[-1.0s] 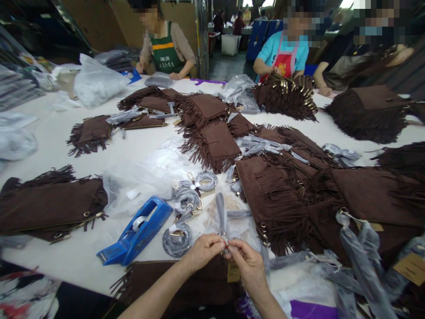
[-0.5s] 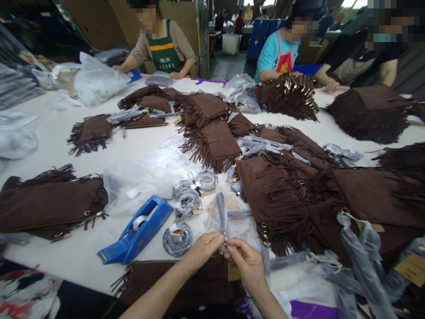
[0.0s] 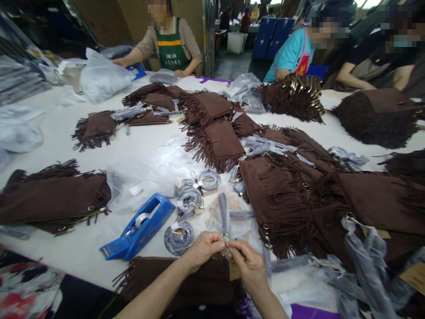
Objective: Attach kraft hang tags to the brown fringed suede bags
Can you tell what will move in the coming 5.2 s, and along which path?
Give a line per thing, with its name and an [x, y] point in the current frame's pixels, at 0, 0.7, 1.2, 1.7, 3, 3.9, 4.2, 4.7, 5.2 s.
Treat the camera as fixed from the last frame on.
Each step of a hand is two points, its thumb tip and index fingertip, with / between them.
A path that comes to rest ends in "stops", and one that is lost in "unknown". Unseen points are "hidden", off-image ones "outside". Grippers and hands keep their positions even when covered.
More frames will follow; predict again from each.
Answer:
kraft hang tag with white string: [234, 269] [236, 270] [242, 270] [242, 267] hidden [246, 253] [240, 252] [233, 266] [230, 269]
left hand: [227, 244]/[225, 252] [222, 233]/[220, 249] [222, 253]/[225, 255] [221, 248]/[226, 249] [227, 243]/[224, 248] [223, 248]/[219, 250] [216, 231]/[214, 239] [213, 230]/[213, 233] [219, 238]/[217, 241]
right hand: [232, 248]/[226, 248] [233, 246]/[230, 251] [236, 256]/[228, 255] [233, 250]/[227, 250] [233, 254]/[228, 258] [229, 253]/[224, 256] [235, 250]/[230, 245] [220, 233]/[220, 241] [225, 232]/[224, 239]

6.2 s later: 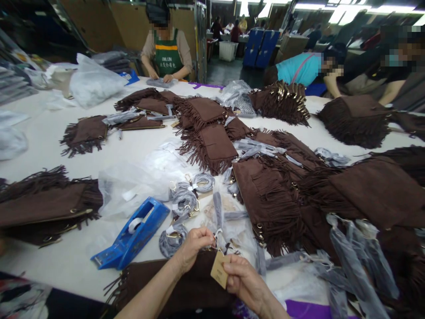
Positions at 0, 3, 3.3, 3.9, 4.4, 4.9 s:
brown fringed suede bag: [177, 284] [383, 191] stops
kraft hang tag with white string: [220, 269] outside stops
brown fringed suede bag: hidden [201, 248] [200, 260] [210, 272] [206, 271] [193, 277]
kraft hang tag with white string: hidden hidden hidden hidden [242, 253] [238, 269]
left hand: [214, 239]/[212, 244] [199, 217]/[196, 210] [189, 249]/[189, 237] [198, 261]/[199, 259] [195, 251]/[195, 241] [232, 241]/[233, 250]

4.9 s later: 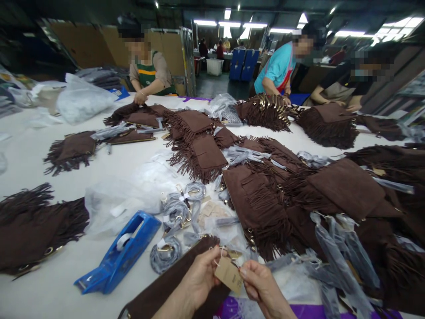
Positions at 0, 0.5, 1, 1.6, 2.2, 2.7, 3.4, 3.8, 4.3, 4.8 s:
brown fringed suede bag: [181, 285] [181, 285] [181, 285] [181, 285] [181, 285] [194, 278] [192, 290] [189, 294] [185, 292] [184, 295]
kraft hang tag with white string: [229, 275] [235, 290] [235, 285] [232, 280] [217, 273] [224, 263] [232, 251] stops
left hand: [221, 247]/[224, 257] [210, 256]/[211, 256] [206, 266]/[205, 256] [202, 271]/[205, 273] [206, 273]/[211, 273] [208, 246]/[208, 240] [207, 269]/[210, 254] [207, 270]/[210, 253] [203, 259]/[207, 262] [208, 260]/[208, 265]
right hand: [242, 267]/[247, 277] [243, 277]/[251, 287] [244, 274]/[251, 285] [239, 270]/[246, 282] [209, 278]/[205, 271] [223, 256]/[220, 266] [219, 260]/[212, 265] [220, 260]/[212, 262] [221, 259]/[213, 263] [221, 260]/[213, 260]

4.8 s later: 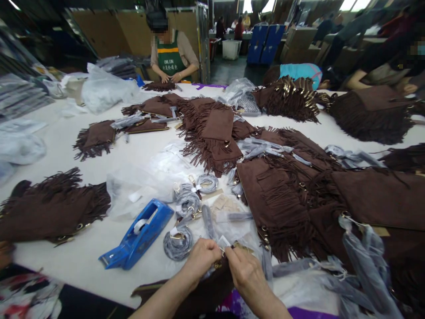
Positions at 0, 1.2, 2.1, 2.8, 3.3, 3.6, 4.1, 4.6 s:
left hand: [219, 255]/[219, 259] [221, 251]/[221, 256] [222, 250]/[222, 251] [223, 249]/[222, 251] [213, 236]/[212, 242] [209, 232]/[211, 240] [212, 236]/[213, 240] [219, 242]/[218, 245]
right hand: [233, 257]/[224, 255] [235, 255]/[227, 259] [236, 256]/[227, 258] [234, 253]/[227, 257] [233, 253]/[226, 249] [226, 244]/[219, 243] [224, 239]/[222, 246] [227, 239]/[225, 247]

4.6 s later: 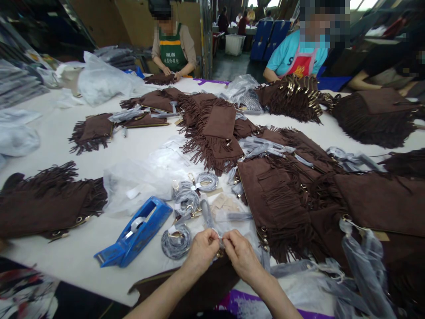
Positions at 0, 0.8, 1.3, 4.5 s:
left hand: [218, 243]/[217, 245] [219, 238]/[215, 240] [218, 238]/[214, 242] [184, 225]/[181, 223]
right hand: [226, 240]/[224, 247] [232, 258]/[232, 259] [234, 250]/[237, 256] [225, 270]/[212, 258]

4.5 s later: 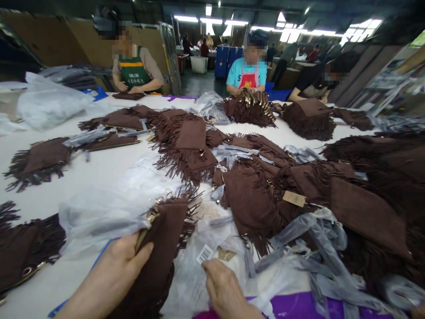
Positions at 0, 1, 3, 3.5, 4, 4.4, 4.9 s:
brown fringed suede bag: [154, 261] [174, 301] [179, 283] [175, 284] [182, 278] stops
kraft hang tag with white string: hidden [228, 257] [223, 256] [228, 260] [219, 253] hidden hidden
left hand: [158, 243]/[156, 242] [199, 278]/[200, 280] [195, 263]/[197, 266] [101, 272]/[119, 259] [183, 277]/[199, 238] [176, 278]/[192, 236] [181, 280]/[195, 237]
right hand: [211, 280]/[198, 272] [232, 261]/[234, 262] [228, 271]/[227, 281] [245, 274]/[240, 283] [218, 260]/[211, 263] [206, 245]/[201, 251] [211, 243]/[204, 247]

